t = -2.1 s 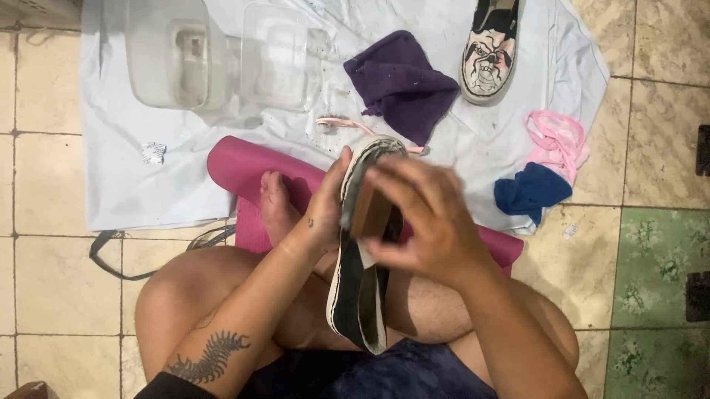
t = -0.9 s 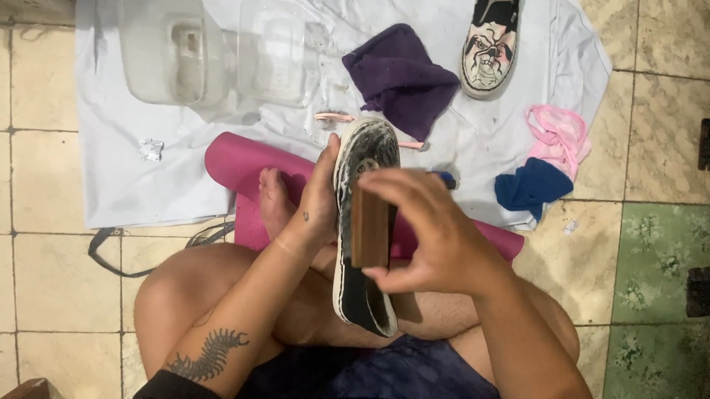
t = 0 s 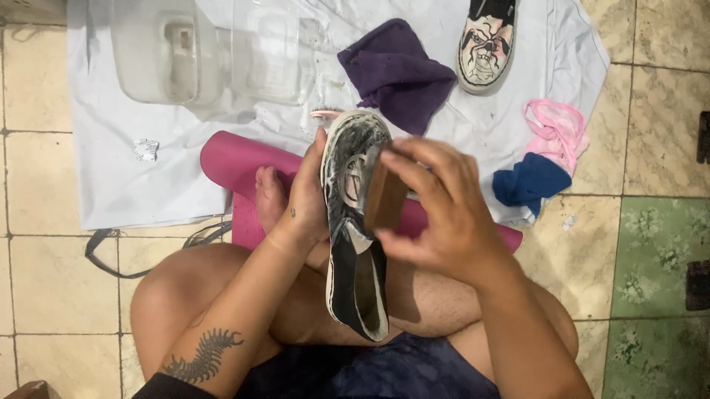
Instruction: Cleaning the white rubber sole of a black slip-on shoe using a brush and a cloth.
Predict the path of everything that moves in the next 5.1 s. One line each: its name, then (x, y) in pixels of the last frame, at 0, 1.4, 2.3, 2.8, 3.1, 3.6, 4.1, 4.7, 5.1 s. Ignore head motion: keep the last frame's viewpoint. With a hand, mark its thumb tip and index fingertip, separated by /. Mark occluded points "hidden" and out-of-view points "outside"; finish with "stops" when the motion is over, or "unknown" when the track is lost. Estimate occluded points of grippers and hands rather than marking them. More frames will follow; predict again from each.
wooden shoe brush: (385, 192) (373, 214) (385, 186) (382, 216) (396, 180) (384, 178) (397, 205) (395, 176) (397, 177)
left hand: (321, 131)/(377, 134) (328, 134)/(379, 151) (333, 138)/(381, 133) (323, 132)/(376, 137) (326, 134)/(381, 132) (327, 138)/(374, 135) (317, 131)/(370, 126) (334, 140)/(383, 138) (318, 135)/(368, 130)
right hand: (376, 229)/(388, 156) (376, 251)/(353, 191) (378, 221)/(381, 160) (378, 260)/(365, 183) (386, 226)/(408, 147) (382, 211)/(377, 150) (395, 250)/(384, 167) (383, 211)/(394, 139) (386, 219)/(398, 135)

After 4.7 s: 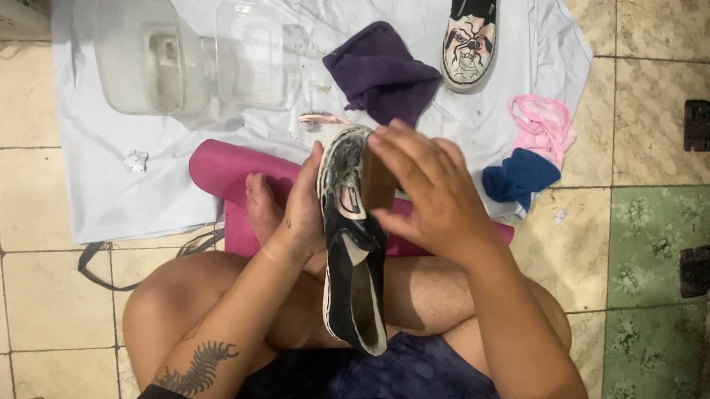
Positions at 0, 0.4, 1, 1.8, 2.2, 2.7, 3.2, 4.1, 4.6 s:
black slip-on shoe with round logo: (352, 237) (345, 231) (340, 233) (333, 226) (338, 222) (346, 235) (341, 230) (357, 246) (357, 243)
wooden shoe brush: (379, 177) (381, 178) (393, 169) (383, 203) (381, 243) (381, 180) (379, 199) (378, 181) (390, 172)
left hand: (318, 144)/(367, 139) (302, 140)/(353, 133) (299, 139)/(348, 136) (276, 141)/(268, 197) (293, 135)/(316, 138) (313, 140)/(368, 140) (301, 137)/(351, 134) (331, 151)/(372, 142) (333, 151)/(376, 145)
right hand: (370, 212)/(375, 141) (373, 220)/(379, 137) (383, 212)/(403, 129) (379, 247)/(371, 164) (393, 289)/(354, 208) (372, 222)/(385, 141) (374, 238)/(373, 157) (368, 193)/(372, 150) (374, 208)/(403, 139)

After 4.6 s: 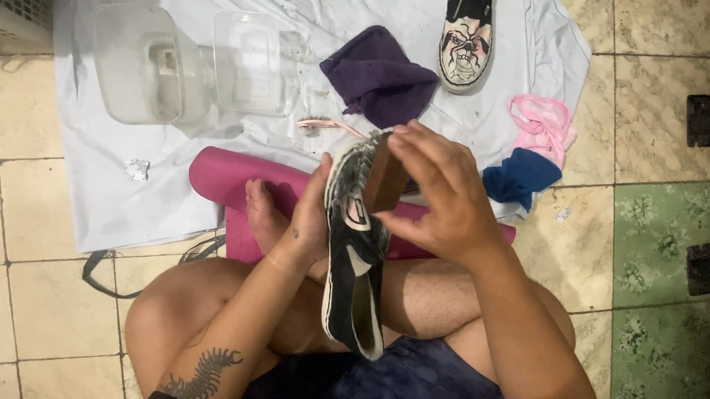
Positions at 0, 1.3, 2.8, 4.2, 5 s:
black slip-on shoe with round logo: (355, 246) (351, 246) (353, 238) (342, 235) (336, 230)
wooden shoe brush: (385, 175) (361, 205) (393, 149) (379, 231) (376, 219)
left hand: (329, 154)/(373, 148) (323, 153)/(363, 153) (312, 152)/(353, 154) (300, 145)/(338, 137) (291, 146)/(322, 144)
right hand: (371, 211)/(396, 142) (353, 249)/(357, 162) (372, 191)/(426, 112) (387, 268)/(351, 195) (381, 262)/(358, 182)

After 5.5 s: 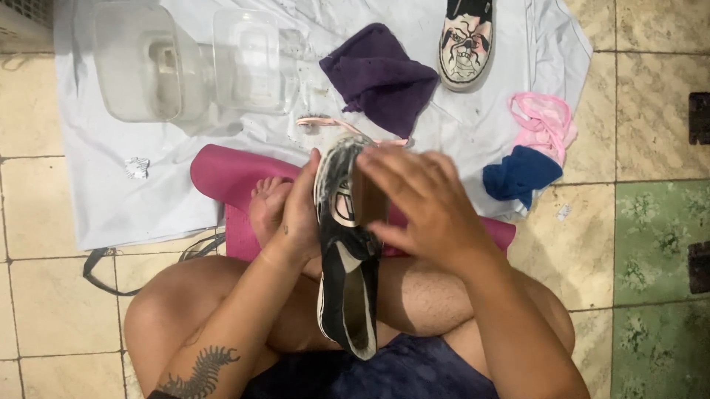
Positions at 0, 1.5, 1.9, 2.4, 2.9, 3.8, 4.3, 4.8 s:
black slip-on shoe with round logo: (347, 244) (345, 233) (340, 233) (347, 243) (341, 236) (342, 232) (300, 210) (317, 240)
wooden shoe brush: (369, 193) (364, 187) (360, 214) (350, 196) (363, 206) (378, 166) (374, 160) (371, 159)
left hand: (315, 152)/(358, 151) (305, 174)/(297, 180) (294, 150)/(284, 166) (309, 150)/(357, 149) (303, 153)/(296, 172) (294, 150)/(319, 141) (231, 123)/(287, 107) (254, 150)/(312, 132)
right hand: (370, 229)/(363, 156) (348, 225)/(370, 146) (364, 254)/(347, 181) (345, 238)/(344, 159) (362, 257)/(360, 161) (366, 216)/(395, 119) (385, 140)/(384, 150) (387, 146)/(388, 146)

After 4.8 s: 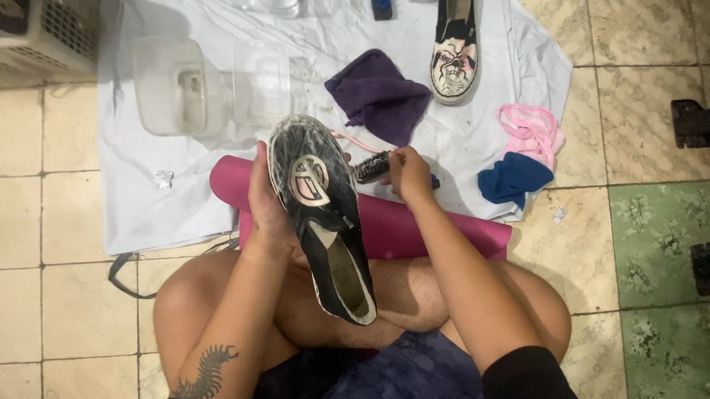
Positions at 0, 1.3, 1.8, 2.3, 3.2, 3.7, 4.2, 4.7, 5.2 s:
black slip-on shoe with round logo: (322, 218) (337, 247) (341, 241) (342, 239) (338, 222) (349, 234) (364, 263) stops
wooden shoe brush: (373, 167) (384, 191) (384, 191) (384, 191) (384, 191) hidden hidden hidden hidden
blue cloth: (515, 180) (515, 180) (515, 180) (515, 180) (496, 171) (381, 180) (375, 190) (367, 189) (365, 189)
left hand: (270, 139)/(318, 128) (300, 185)/(269, 189) (282, 215)/(311, 188) (292, 195)/(311, 193) (279, 193)/(312, 194) (303, 202)/(276, 181) (345, 210)/(353, 204) (348, 202)/(359, 200) (327, 206)/(328, 195)
right hand: (387, 153)/(388, 155) (363, 257)/(356, 252) (369, 253)/(362, 254) (362, 269)/(362, 268) (503, 155)/(512, 148) (398, 199)/(407, 165) (380, 191)/(372, 163) (371, 186)/(385, 145) (377, 186)/(382, 151)

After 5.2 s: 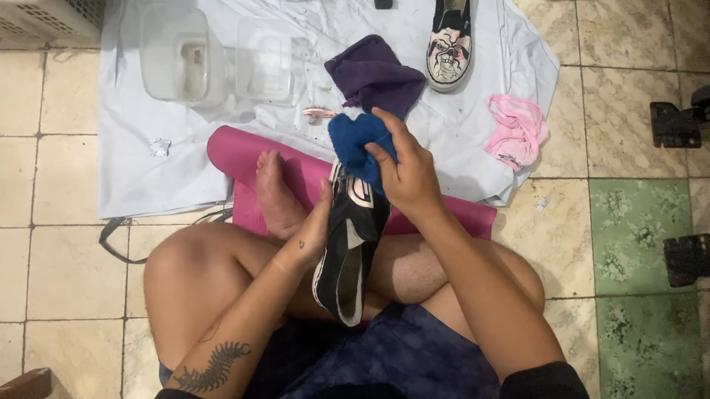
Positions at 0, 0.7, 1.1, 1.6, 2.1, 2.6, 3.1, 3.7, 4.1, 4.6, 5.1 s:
black slip-on shoe with round logo: (352, 227) (343, 218) (354, 234) (355, 234) (356, 231) (352, 237) (357, 233) (356, 229) (352, 224) (352, 229) (344, 213)
blue cloth: (361, 145) (345, 136) (371, 164) (369, 166) (364, 163) (349, 182) (359, 179) (364, 180) (374, 163) (344, 177) (343, 168)
left hand: (322, 168)/(323, 164) (311, 169)/(276, 146) (348, 166)/(360, 175) (352, 166)/(366, 181) (351, 165)/(361, 175) (355, 159)/(358, 169) (357, 166)/(359, 171) (355, 166)/(356, 180) (356, 163)/(358, 172) (352, 162)/(356, 163) (313, 165)/(263, 143)
right hand: (371, 144)/(378, 110) (361, 157)/(387, 107) (368, 148)/(370, 128) (362, 154)/(362, 133) (350, 170)/(344, 142) (341, 192)/(329, 164) (346, 184)/(343, 177) (354, 164)/(353, 156) (376, 141)/(367, 116) (345, 181)/(330, 172) (358, 160)/(394, 118)

